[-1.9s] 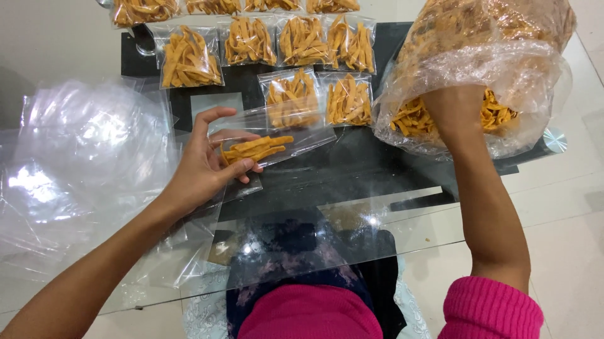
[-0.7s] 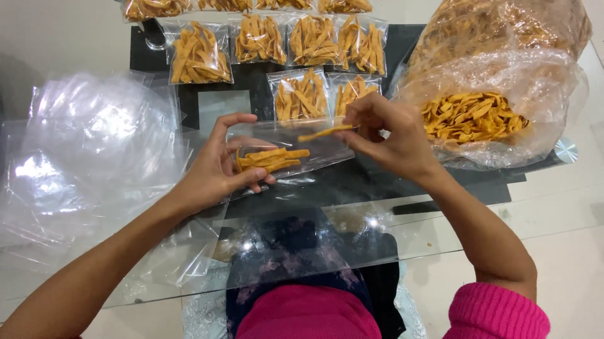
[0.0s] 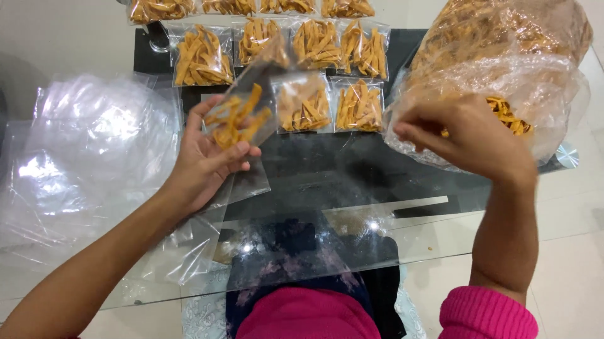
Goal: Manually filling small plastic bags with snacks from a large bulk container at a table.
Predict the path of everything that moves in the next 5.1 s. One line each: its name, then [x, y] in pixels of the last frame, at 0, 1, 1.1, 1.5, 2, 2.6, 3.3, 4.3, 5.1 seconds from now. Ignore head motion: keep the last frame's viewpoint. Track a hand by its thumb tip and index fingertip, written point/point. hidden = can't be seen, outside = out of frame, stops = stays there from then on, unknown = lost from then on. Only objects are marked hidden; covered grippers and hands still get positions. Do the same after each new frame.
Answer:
small clear plastic snack bag: [248, 104] [278, 140] [282, 145] [287, 152] [253, 106] [262, 118] [280, 135] [250, 106] [248, 102]
orange snack strip: hidden [401, 115] [377, 122] [320, 157] hidden hidden hidden hidden hidden
curved orange snack strip: hidden hidden hidden hidden hidden hidden [341, 261] [323, 263] hidden
left hand: [245, 151]/[224, 102] [263, 165]/[247, 116] [265, 169]/[251, 118] [268, 174]/[257, 123] [248, 145]/[217, 99] [254, 152]/[226, 102] [264, 164]/[243, 114] [245, 148]/[218, 100] [242, 148]/[214, 100]
right hand: [397, 132]/[400, 138] [414, 120]/[425, 110] [389, 127]/[401, 113] [350, 147]/[334, 136] [432, 133]/[430, 129] [439, 98]/[466, 121] [421, 117]/[427, 106] [334, 270]/[331, 263] [459, 111]/[461, 120]

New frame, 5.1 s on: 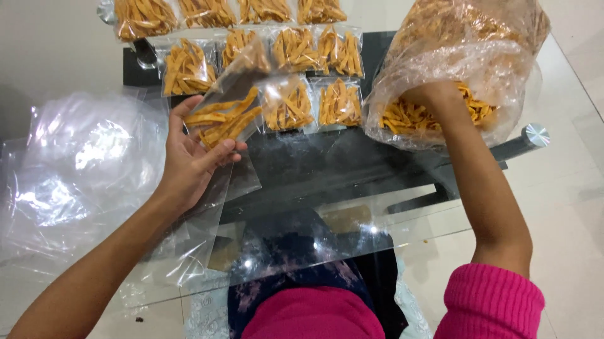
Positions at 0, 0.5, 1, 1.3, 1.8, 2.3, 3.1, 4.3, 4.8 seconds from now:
small clear plastic snack bag: [234, 102] [250, 116] [275, 147] [243, 116] [244, 109] [248, 116] [274, 143] [248, 111] [252, 116]
left hand: [231, 144]/[203, 102] [239, 148]/[217, 109] [257, 175]/[244, 125] [235, 151]/[211, 102] [236, 146]/[212, 103] [237, 149]/[216, 106] [255, 169]/[243, 122] [238, 150]/[217, 106] [241, 152]/[221, 109]
right hand: [432, 100]/[434, 108] [412, 92]/[419, 99] [328, 126]/[333, 121] [368, 91]/[355, 88] [433, 109]/[428, 125] [416, 98]/[422, 115] [332, 120]/[342, 104] [427, 97]/[430, 111] [423, 98]/[433, 112]

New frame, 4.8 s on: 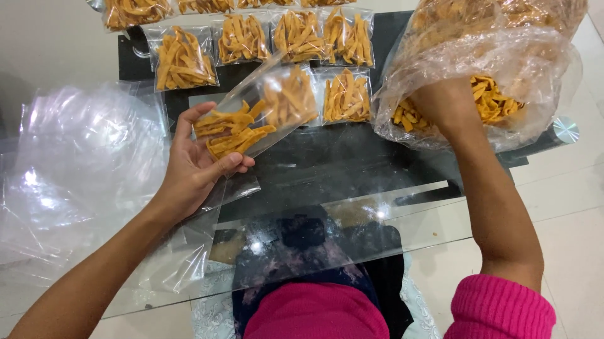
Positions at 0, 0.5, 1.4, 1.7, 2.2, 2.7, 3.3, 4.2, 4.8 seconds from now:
small clear plastic snack bag: [249, 117] [257, 134] [275, 153] [275, 158] [264, 153] [247, 137] [251, 134] [256, 138] [268, 147]
orange snack strip: hidden hidden [318, 126] [281, 150] [253, 131] hidden hidden hidden hidden
left hand: [237, 156]/[215, 110] [245, 165]/[226, 117] [258, 185]/[243, 120] [250, 171]/[246, 129] [249, 164]/[237, 124] [230, 144]/[211, 109] [227, 137]/[213, 104] [234, 146]/[224, 114] [243, 154]/[232, 111]
right hand: [441, 90]/[452, 107] [428, 104]/[436, 107] [345, 128]/[342, 113] [329, 152]/[302, 136] [326, 145]/[282, 129] [365, 136]/[354, 142] [433, 89]/[434, 94] [448, 90]/[450, 113] [334, 128]/[327, 121]

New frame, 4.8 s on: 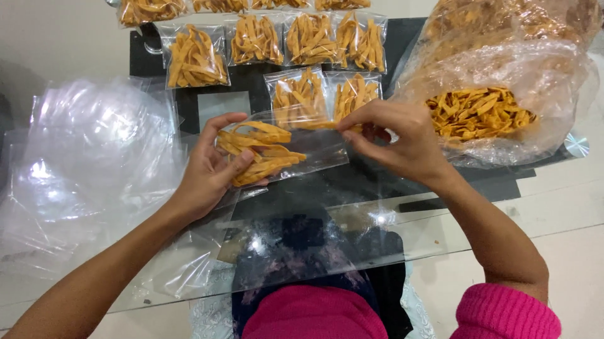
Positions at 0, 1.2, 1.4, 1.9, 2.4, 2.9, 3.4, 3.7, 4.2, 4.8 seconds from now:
small clear plastic snack bag: [277, 149] [249, 116] [253, 121] [261, 128] [271, 144] [281, 154] [252, 120] [250, 118] [254, 122] [271, 141]
orange snack strip: [316, 125] [254, 93] [258, 98] [265, 105] [278, 119] hidden hidden hidden hidden hidden
orange snack strip: hidden hidden hidden hidden [356, 132] [309, 135] hidden hidden hidden hidden
left hand: [252, 155]/[243, 111] [227, 132]/[217, 101] [231, 135]/[221, 103] [236, 141]/[225, 107] [248, 152]/[240, 115] [262, 176]/[251, 115] [235, 143]/[214, 101] [234, 140]/[214, 101] [238, 142]/[218, 103] [252, 157]/[238, 115]
right hand: [345, 132]/[338, 125] [407, 111]/[443, 130] [422, 98]/[447, 127] [431, 97]/[446, 128] [376, 132]/[376, 130] [329, 134]/[331, 132] [402, 134]/[399, 125] [421, 136]/[414, 128] [421, 98]/[447, 128] [346, 137]/[333, 122]

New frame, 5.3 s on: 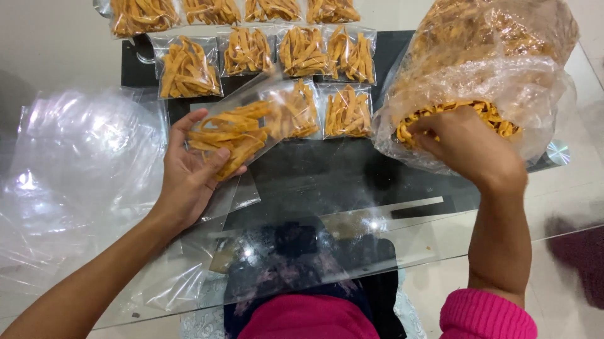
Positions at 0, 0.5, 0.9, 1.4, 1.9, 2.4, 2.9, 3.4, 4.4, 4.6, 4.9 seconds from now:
small clear plastic snack bag: [241, 129] [250, 132] [256, 142] [275, 165] [229, 119] [234, 127] [243, 133] [260, 160] [281, 179] [277, 174] [232, 115]
left hand: [226, 152]/[205, 115] [230, 156]/[212, 116] [237, 162]/[219, 120] [253, 182]/[242, 128] [219, 149]/[203, 111] [218, 152]/[207, 113] [225, 158]/[213, 117] [245, 177]/[228, 119] [257, 202]/[255, 137] [255, 195]/[253, 133] [219, 155]/[205, 106]
right hand: [414, 135]/[412, 130] [415, 114]/[429, 142] [420, 115]/[428, 128] [320, 159]/[325, 145] [384, 149]/[392, 150] [404, 128]/[409, 131] [428, 114]/[428, 134] [349, 132]/[337, 127] [321, 175]/[293, 160] [327, 169]/[305, 157] [387, 153]/[396, 151]

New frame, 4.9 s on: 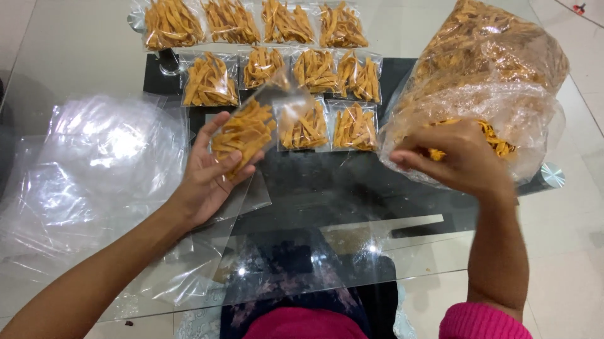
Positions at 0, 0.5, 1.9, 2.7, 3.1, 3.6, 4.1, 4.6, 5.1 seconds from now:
small clear plastic snack bag: [252, 124] [259, 135] [292, 177] [304, 129] [274, 157] [251, 139] [249, 142] [277, 166] [277, 177]
orange snack strip: hidden hidden hidden hidden hidden hidden hidden [369, 108] [266, 147]
left hand: [239, 159]/[228, 116] [242, 158]/[235, 122] [274, 202]/[258, 131] [263, 177]/[238, 124] [271, 190]/[270, 157] [260, 169]/[251, 137] [263, 175]/[248, 138] [274, 206]/[276, 163] [277, 214]/[279, 169]
right hand: [393, 164]/[401, 163] [406, 151]/[420, 156] [333, 171]/[321, 156] [319, 106]/[318, 103] [299, 133]/[290, 107] [437, 157]/[431, 148] [450, 137]/[453, 131] [385, 102]/[388, 99] [277, 140]/[277, 131]

